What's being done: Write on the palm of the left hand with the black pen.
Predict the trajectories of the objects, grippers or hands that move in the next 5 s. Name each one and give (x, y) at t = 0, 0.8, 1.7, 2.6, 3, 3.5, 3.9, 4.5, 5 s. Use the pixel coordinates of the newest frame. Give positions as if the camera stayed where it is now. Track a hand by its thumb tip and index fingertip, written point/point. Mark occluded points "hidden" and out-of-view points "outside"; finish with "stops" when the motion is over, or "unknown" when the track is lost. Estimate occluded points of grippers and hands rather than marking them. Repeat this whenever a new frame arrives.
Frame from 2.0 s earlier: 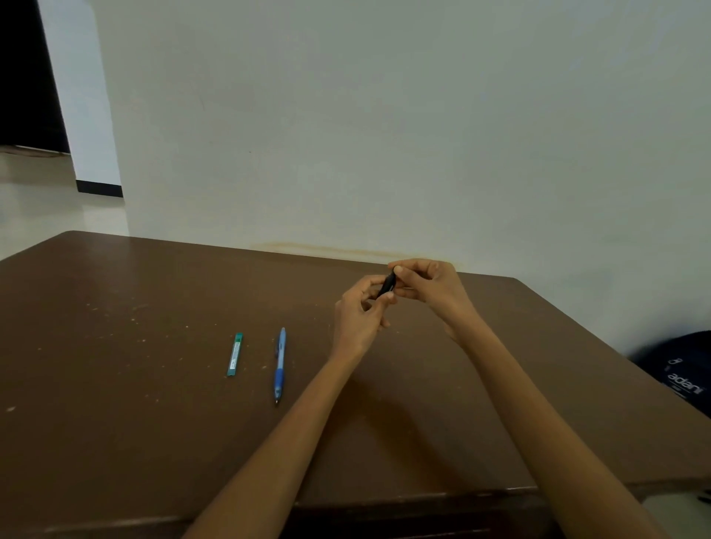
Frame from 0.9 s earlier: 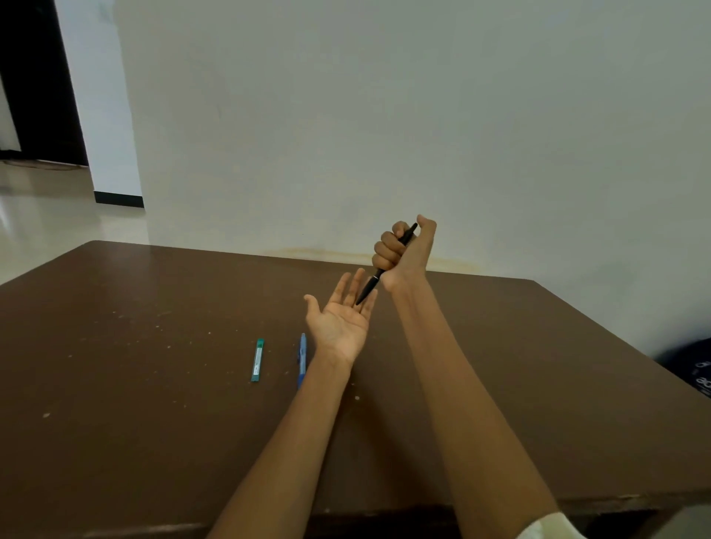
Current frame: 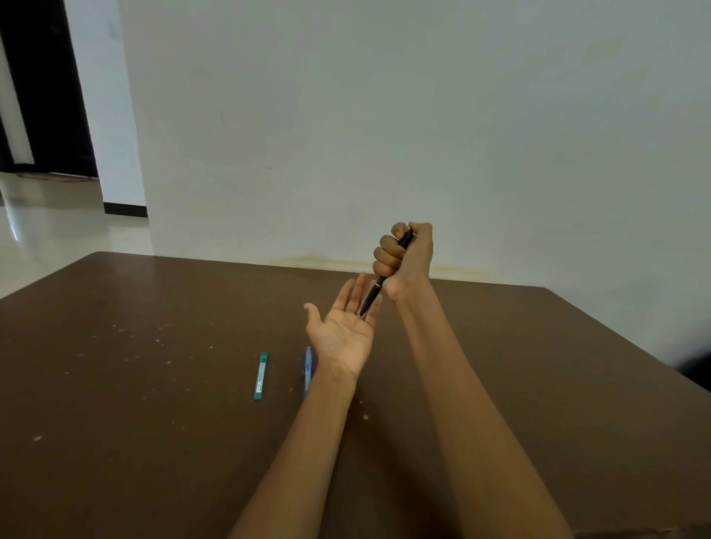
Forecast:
right hand: (404, 229)/(402, 242) (403, 227)/(398, 240) (390, 223)/(383, 236) (390, 217)/(384, 239) (390, 218)/(384, 239) (398, 223)/(391, 244) stops

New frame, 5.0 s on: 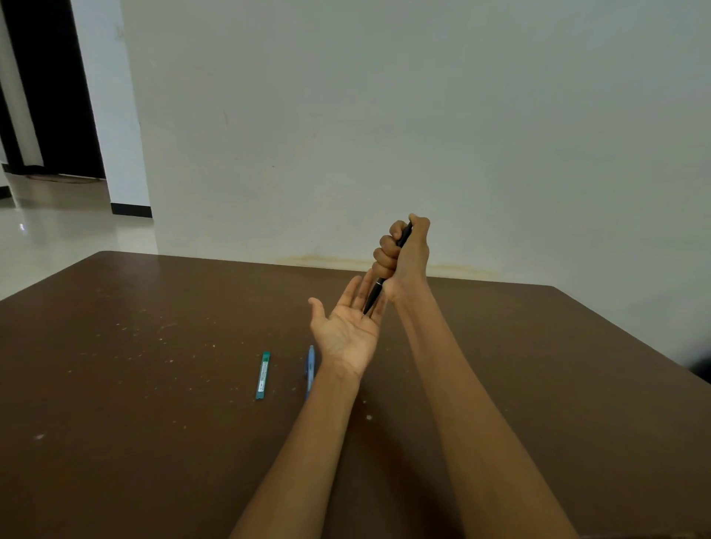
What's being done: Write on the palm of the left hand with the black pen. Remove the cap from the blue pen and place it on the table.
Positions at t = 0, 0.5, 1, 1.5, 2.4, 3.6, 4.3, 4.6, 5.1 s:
black pen: (389, 268) (396, 267) (433, 329) (416, 351) stops
blue pen: (310, 376) (310, 376) (310, 376) (310, 376) (310, 376) (336, 380) (315, 269) (319, 275) (308, 283)
small translucent pen cap: (312, 348) (312, 348) (312, 348) (312, 348) (312, 348) hidden (319, 237) (332, 247) (329, 231)
left hand: (314, 293)/(362, 281) (316, 294)/(363, 283) (340, 288)/(378, 290) (372, 299)/(399, 315) (377, 308)/(395, 323) (320, 336)/(311, 331) (324, 260)/(329, 259) (329, 263)/(325, 254) (316, 267)/(325, 281)
right hand: (407, 219)/(400, 241) (426, 226)/(408, 241) (430, 293)/(418, 298) (409, 322)/(408, 324) (410, 317)/(417, 325) (321, 350)/(337, 367) (334, 255)/(329, 268) (327, 238)/(326, 235) (326, 231)/(332, 228)

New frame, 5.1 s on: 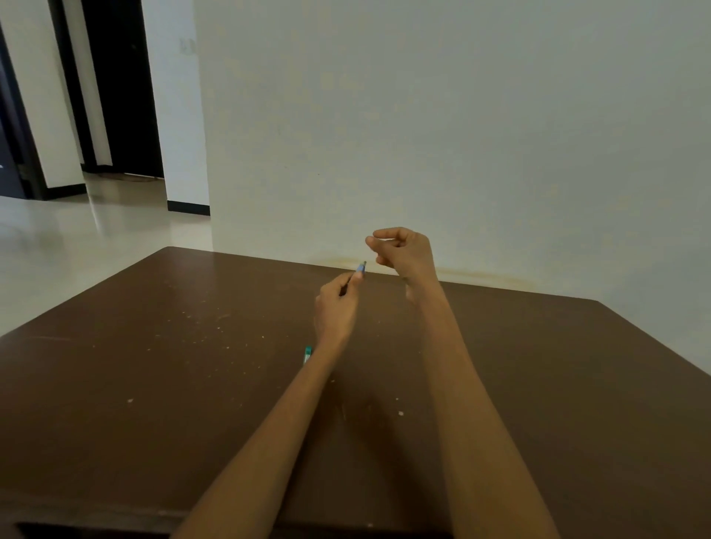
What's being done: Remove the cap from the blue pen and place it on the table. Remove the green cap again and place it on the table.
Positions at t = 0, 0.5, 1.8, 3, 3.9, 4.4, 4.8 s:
blue pen: (348, 286) (333, 294) (350, 300) (329, 308) (361, 354) (357, 369) (362, 383)
slim green tube with white label: (307, 357) (307, 357) (307, 357) (307, 357) (307, 357) (315, 350) (322, 344)
small green cap: (309, 350) (309, 350) (309, 350) (309, 350) (309, 350) (324, 337) (337, 326)
small translucent pen cap: (370, 239) hidden (355, 323) stops
left hand: (356, 272)/(364, 285) (329, 279)/(342, 277) (355, 288)/(363, 288) (326, 287)/(335, 286) (301, 302)/(304, 298) (325, 354)/(303, 354) (333, 333)/(329, 337)
right hand: (368, 239)/(372, 236) (350, 317)/(348, 305) (366, 281)/(363, 282) (361, 311)/(358, 311) (357, 346)/(364, 351) (352, 359)/(362, 359) (352, 319)/(349, 325)

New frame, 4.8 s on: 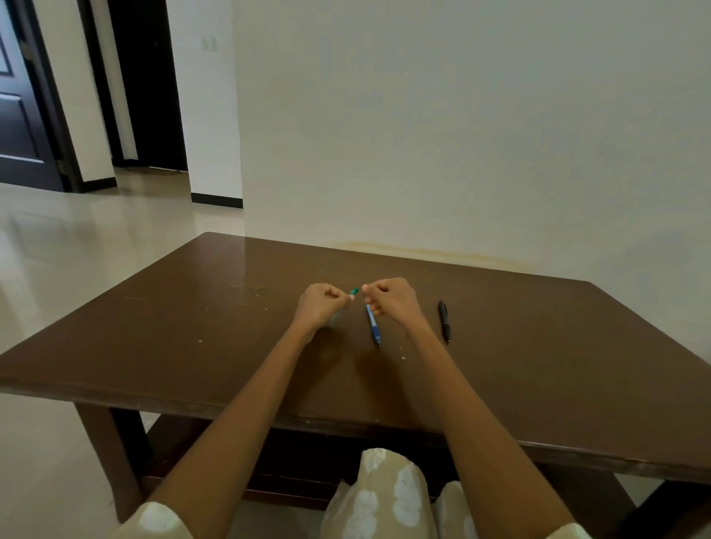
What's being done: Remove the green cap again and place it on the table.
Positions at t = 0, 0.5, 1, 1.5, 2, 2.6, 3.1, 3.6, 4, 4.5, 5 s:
slim green tube with white label: (342, 306) (346, 301) (317, 293) (311, 290) (345, 291) (337, 304) (335, 306) (340, 301) (349, 299) (346, 312) (317, 334)
small green cap: (354, 292) (360, 295) (346, 284) (326, 326) hidden hidden hidden hidden hidden (327, 325) (327, 325)
left hand: (351, 297)/(348, 300) (356, 298)/(359, 291) (323, 289)/(330, 290) (304, 277)/(311, 275) (335, 276)/(345, 272) (296, 301)/(331, 293) (298, 301)/(332, 294) (322, 303)/(335, 293) (332, 308)/(332, 292) (303, 301)/(298, 284) (301, 302)/(293, 285)
right hand: (366, 286)/(364, 291) (364, 289)/(362, 291) (351, 279)/(346, 279) (327, 324)/(327, 320) (341, 294)/(336, 291) (342, 297)/(329, 288) (342, 302)/(333, 291) (347, 295)/(341, 287) (356, 294)/(348, 290) (349, 311)/(352, 307) (320, 331)/(326, 333)

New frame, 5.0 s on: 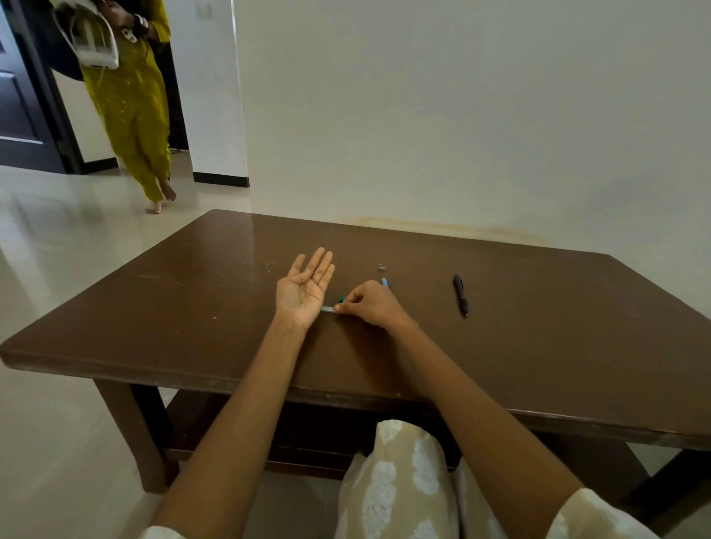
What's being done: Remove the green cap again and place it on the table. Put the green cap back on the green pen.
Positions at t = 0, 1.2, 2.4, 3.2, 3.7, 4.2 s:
slim green tube with white label: (332, 309) hidden (317, 309) (341, 264) (315, 262) (331, 266)
small green cap: (342, 300) (342, 300) (342, 300) (342, 300) (341, 300) (358, 262)
left hand: (314, 277)/(305, 259) (361, 291)/(362, 263) (377, 278)/(384, 264) (312, 272)/(321, 265) (318, 254)/(321, 257) (334, 260)/(333, 253)
right hand: (334, 306)/(341, 308) (361, 289)/(368, 292) (426, 315)/(428, 321) (350, 270)/(349, 273) (343, 292)/(338, 288) (362, 255)/(354, 258)

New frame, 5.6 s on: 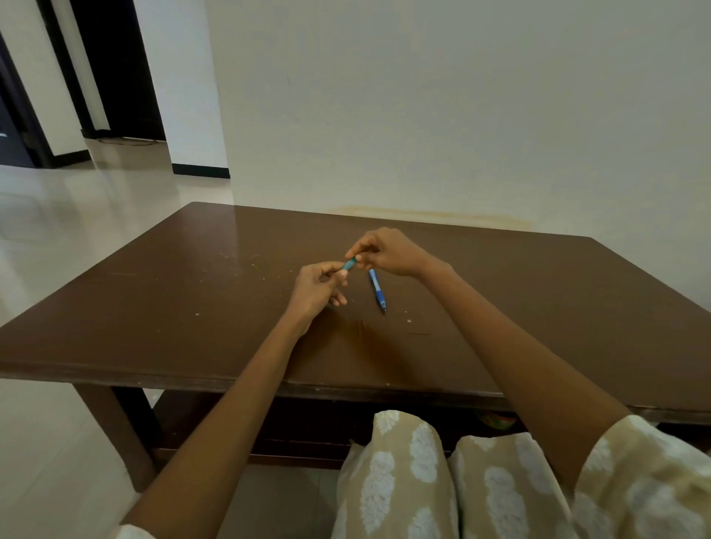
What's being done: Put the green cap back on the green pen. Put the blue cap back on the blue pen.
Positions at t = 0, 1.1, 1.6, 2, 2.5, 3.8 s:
slim green tube with white label: (339, 272) (312, 286) (314, 295) (316, 302) stops
small green cap: (351, 262) (322, 282) (324, 287) stops
left hand: (342, 272)/(346, 264) (322, 278)/(320, 280) (338, 276)/(335, 263) (407, 332)/(409, 320) (401, 346)/(403, 318) (411, 387)/(405, 379)
right hand: (359, 255)/(350, 255) (326, 280)/(324, 279) (387, 287)/(385, 288) (455, 334)/(422, 326) (452, 353)/(418, 346) (428, 385)/(431, 386)

